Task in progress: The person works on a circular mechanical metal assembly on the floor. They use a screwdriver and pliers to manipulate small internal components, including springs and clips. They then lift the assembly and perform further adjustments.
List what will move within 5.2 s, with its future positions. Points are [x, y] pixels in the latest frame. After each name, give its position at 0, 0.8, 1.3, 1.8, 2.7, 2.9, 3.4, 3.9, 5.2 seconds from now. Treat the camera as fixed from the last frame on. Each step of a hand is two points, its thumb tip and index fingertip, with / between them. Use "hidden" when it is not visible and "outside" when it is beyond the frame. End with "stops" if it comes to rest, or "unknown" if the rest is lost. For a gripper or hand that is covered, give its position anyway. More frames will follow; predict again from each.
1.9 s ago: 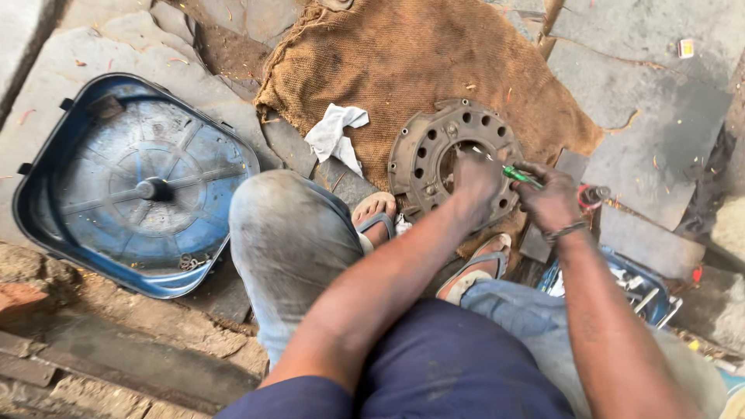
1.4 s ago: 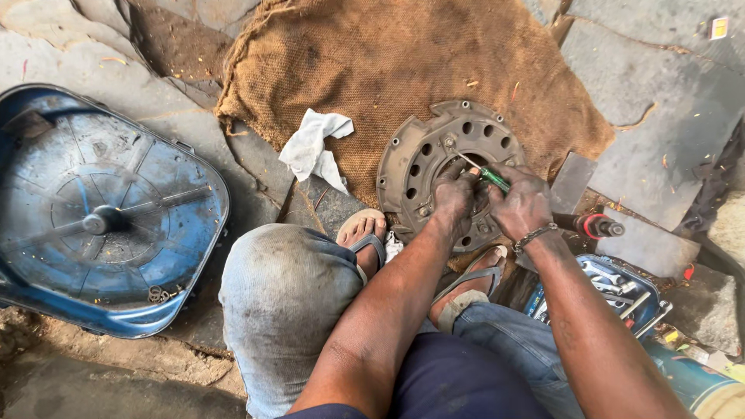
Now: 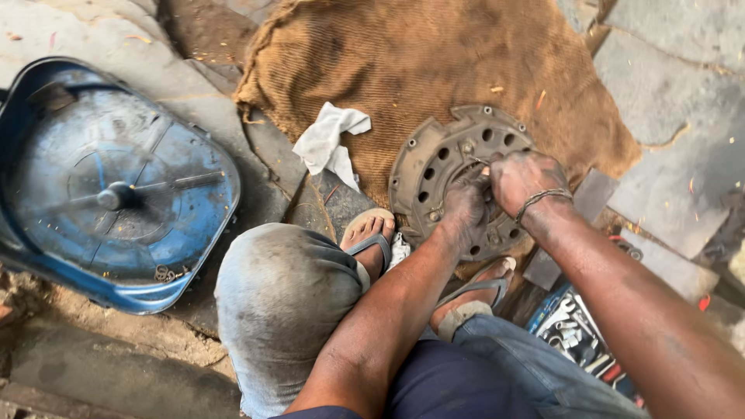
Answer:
green-handled screwdriver: [484, 164] [501, 171] [495, 173] [488, 175] [476, 164] [474, 162] [470, 151] [497, 170] [504, 177]
left hand: [492, 168]/[498, 156] [495, 177]/[505, 181] [488, 178]/[497, 177] [486, 173]/[493, 177] [546, 199]/[546, 173] [536, 205]/[530, 199] [530, 187]/[521, 168] [489, 204]/[471, 151] [472, 275]/[473, 257]
right hand: [502, 169]/[506, 176] [515, 182]/[510, 175] [493, 192]/[485, 162] [551, 157]/[526, 173] [550, 147]/[568, 127] [535, 138]/[515, 142] [497, 141]/[488, 147] [507, 149]/[517, 160] [514, 180]/[523, 184]

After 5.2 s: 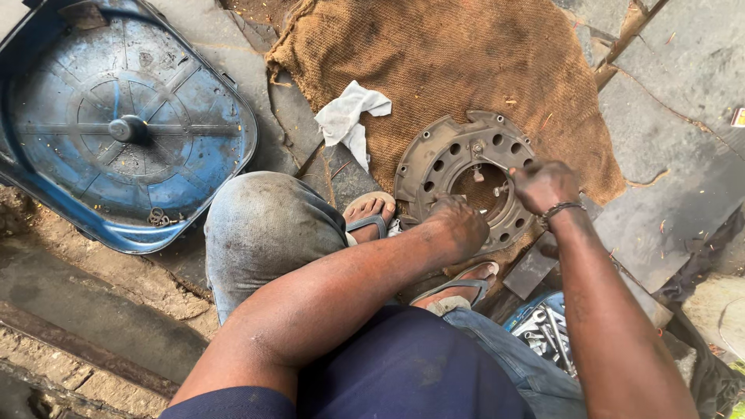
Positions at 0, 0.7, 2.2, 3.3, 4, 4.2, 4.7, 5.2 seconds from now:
left hand: [462, 248]/[465, 233] [463, 242]/[462, 228] [456, 242]/[461, 222] [460, 239]/[460, 221] stops
right hand: [512, 171]/[520, 178] [516, 169]/[527, 164] [518, 172]/[521, 173] [515, 175]/[518, 162] [511, 170]/[514, 174] [503, 166]/[514, 152] [506, 163]/[524, 169] [513, 166]/[519, 158]

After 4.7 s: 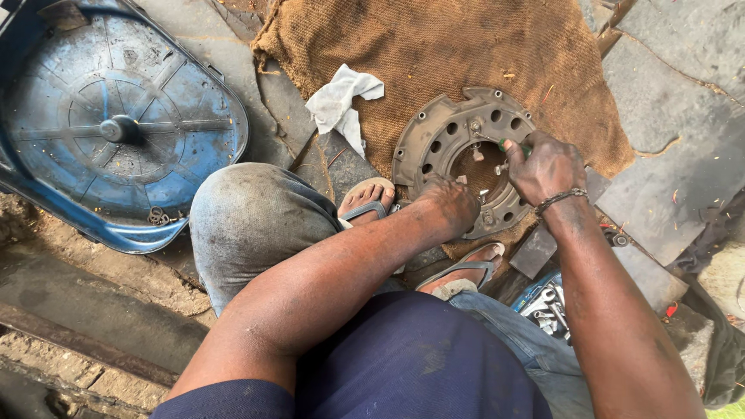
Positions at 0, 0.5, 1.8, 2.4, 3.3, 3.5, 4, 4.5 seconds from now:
green-handled screwdriver: [503, 143] [508, 144] [509, 151] [503, 157] [597, 193] [543, 200] [535, 214] [538, 217]
left hand: [461, 221]/[458, 207] [459, 222]/[459, 202] [456, 225]/[455, 208] [453, 220]/[456, 204] [426, 192]/[430, 176] [443, 149]/[450, 145] [448, 131]/[448, 128] [445, 123]/[451, 128]
right hand: [508, 146]/[527, 151] [516, 149]/[521, 140] [512, 157]/[531, 143] [510, 167]/[518, 165] [598, 216]/[602, 194] [556, 225]/[560, 217] [542, 237]/[546, 229] [543, 235]/[548, 233]

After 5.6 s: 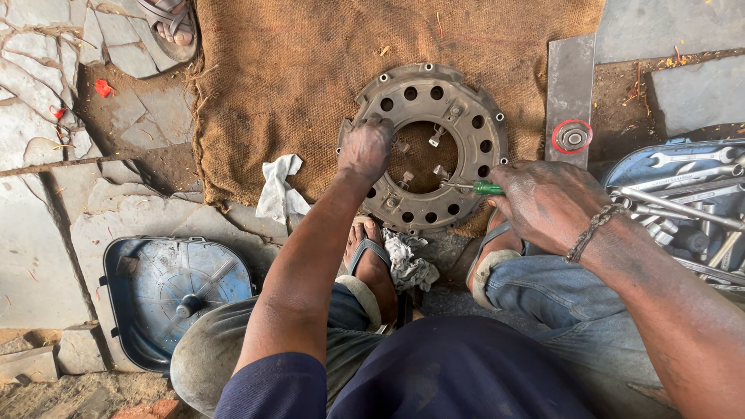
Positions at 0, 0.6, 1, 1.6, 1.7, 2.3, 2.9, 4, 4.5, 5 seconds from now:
green-handled screwdriver: [477, 187] [484, 146] [467, 115] [450, 123] [450, 128] [449, 147] [407, 146] [489, 90] [418, 57] [405, 54]
small wire spring clip: hidden hidden [457, 165] [448, 167] [448, 168] [366, 192] hidden hidden hidden hidden
left hand: [376, 142]/[384, 133] [396, 137]/[397, 134] [449, 159]/[454, 159] [445, 176]/[442, 178] [443, 181]/[439, 180] [349, 188]/[356, 184] [334, 165]/[338, 161] [316, 167]/[327, 171] [340, 190]/[352, 193] [346, 190]/[350, 193]
right hand: [495, 203]/[504, 191] [509, 159]/[515, 160] [500, 138]/[489, 136] [479, 151]/[475, 146] [475, 153]/[473, 145] [466, 163]/[479, 150] [394, 143]/[406, 139] [476, 99]/[475, 102] [415, 61]/[425, 66] [404, 68]/[410, 58]

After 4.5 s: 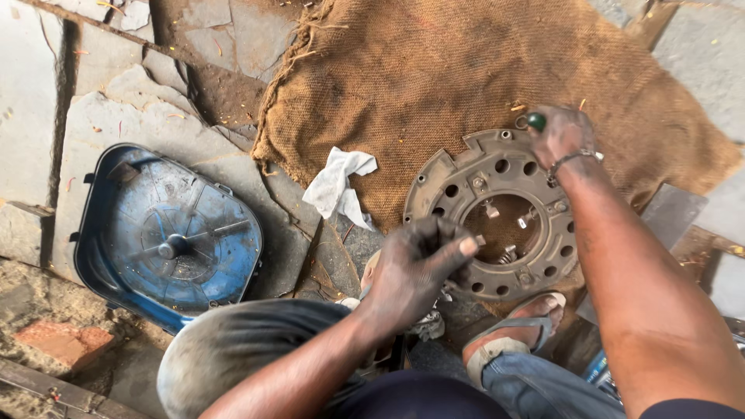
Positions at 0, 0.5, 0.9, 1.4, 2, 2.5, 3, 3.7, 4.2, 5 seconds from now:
green-handled screwdriver: [538, 121] [527, 111] [528, 112] [544, 99] [559, 273] outside outside [709, 408] outside [726, 364]
small wire spring clip: hidden hidden hidden hidden hidden hidden [634, 417] [615, 357] [607, 367] hidden
small wire spring clip: [521, 121] hidden hidden hidden hidden hidden outside outside outside hidden
left hand: [468, 246]/[468, 249] [463, 242]/[457, 242] [458, 247]/[453, 249] [465, 244]/[460, 247] [479, 284]/[477, 270] outside [624, 418]/[643, 390] [603, 367]/[601, 347] [602, 377]/[597, 359] outside
right hand: [533, 123]/[539, 132] [519, 123]/[528, 117] [521, 124]/[535, 113] [538, 111]/[549, 104] [532, 259]/[540, 247] outside outside/[683, 377] [656, 366]/[675, 364] [636, 384]/[639, 372] [593, 355]/[590, 340]

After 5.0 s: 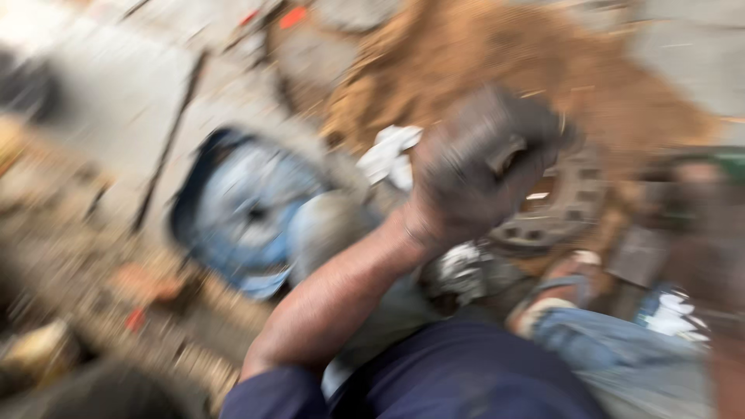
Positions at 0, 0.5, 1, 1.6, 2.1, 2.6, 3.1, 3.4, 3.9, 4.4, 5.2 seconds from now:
green-handled screwdriver: [704, 161] hidden hidden [690, 216] [574, 229] [531, 212] [525, 223] [521, 224] [537, 279] [564, 249] [564, 249]
left hand: [541, 150]/[539, 135] [262, 261]/[255, 262] [284, 286]/[278, 287] [268, 179]/[266, 187] [552, 74]/[547, 70] [562, 84]/[553, 78] [567, 86]/[552, 82] [584, 93]/[569, 85] [597, 102]/[584, 86] [607, 145]/[595, 117] [600, 157]/[590, 128]

